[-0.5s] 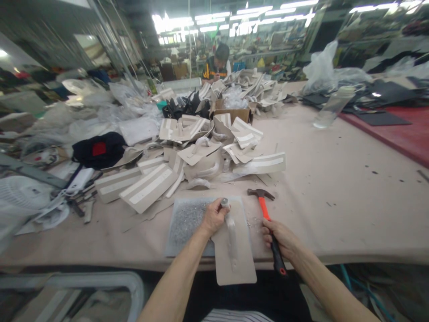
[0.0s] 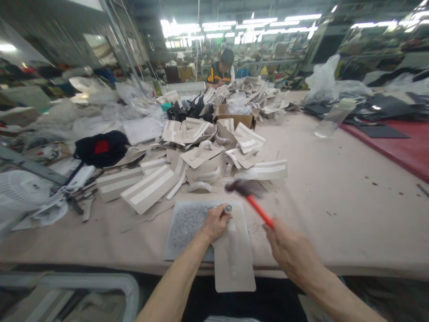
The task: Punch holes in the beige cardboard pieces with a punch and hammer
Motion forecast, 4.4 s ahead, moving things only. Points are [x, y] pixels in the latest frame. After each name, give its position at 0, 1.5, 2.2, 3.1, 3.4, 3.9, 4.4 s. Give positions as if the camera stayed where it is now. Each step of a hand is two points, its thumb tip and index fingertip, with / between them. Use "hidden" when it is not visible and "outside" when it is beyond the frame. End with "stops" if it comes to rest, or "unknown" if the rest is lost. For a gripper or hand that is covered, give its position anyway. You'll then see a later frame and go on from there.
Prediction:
claw hammer with red and black handle: [267, 220] [278, 225] stops
metal hole punch: [228, 211] hidden [193, 212] [182, 197] [177, 200] [214, 197] [221, 200]
beige cardboard piece with handle: [200, 188] [193, 183] [221, 218] [234, 240] [206, 273] [228, 238] [230, 240]
right hand: [272, 222]/[277, 232] [189, 197]/[189, 191] [223, 201]/[223, 195] [238, 236]/[235, 233] [213, 249]/[205, 250] [225, 232]/[224, 227] [227, 228]/[229, 222]

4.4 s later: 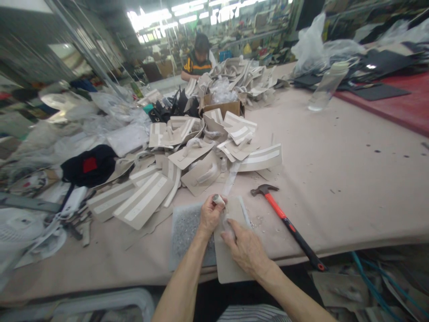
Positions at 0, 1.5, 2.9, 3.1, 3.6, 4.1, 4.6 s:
claw hammer with red and black handle: [284, 219] [272, 212] [276, 219] [272, 214] [272, 221] [288, 195] [273, 214]
metal hole punch: [218, 200] [224, 204] [218, 200] [218, 201] [224, 203] stops
left hand: [224, 202]/[223, 199] [227, 210]/[229, 206] [224, 205]/[224, 201] [224, 203]/[224, 201] [227, 209]/[229, 205] stops
right hand: [228, 230]/[230, 221] [274, 216]/[277, 222] [229, 224]/[227, 212] [261, 219]/[264, 210] [264, 221]/[267, 224] [271, 217]/[276, 225] [274, 218]/[277, 222]

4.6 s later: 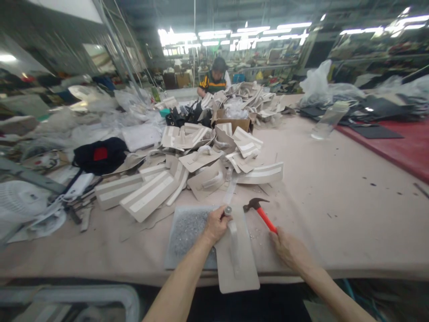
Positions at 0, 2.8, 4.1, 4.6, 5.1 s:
claw hammer with red and black handle: [272, 227] hidden [273, 233] [252, 219] [250, 221]
metal hole punch: [228, 212] [192, 221] [214, 210] [219, 213] [219, 214]
beige cardboard piece with handle: [208, 182] [207, 187] [228, 251] stops
left hand: [230, 217]/[232, 213] [198, 223]/[198, 220] [220, 214]/[219, 211] [222, 218]/[223, 217] [221, 218]/[224, 216]
right hand: [273, 231]/[275, 236] [215, 170]/[216, 170] [269, 233]/[271, 235] [251, 223]/[256, 231] [250, 225]/[256, 235]

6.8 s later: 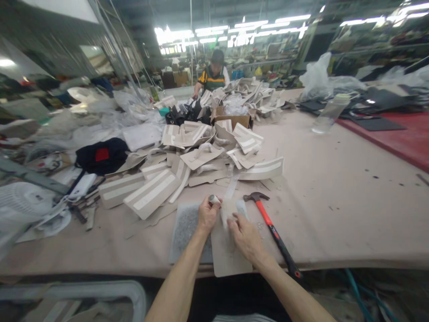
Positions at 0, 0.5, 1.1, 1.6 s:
claw hammer with red and black handle: [269, 225] [269, 225] [288, 170] hidden
metal hole punch: [213, 200] [217, 201] [222, 202] [222, 204]
left hand: [220, 202]/[219, 200] [222, 203]/[222, 202] [224, 207]/[226, 206] [224, 207]/[226, 205]
right hand: [232, 218]/[234, 214] [264, 227]/[266, 230] [271, 186]/[274, 194] unknown

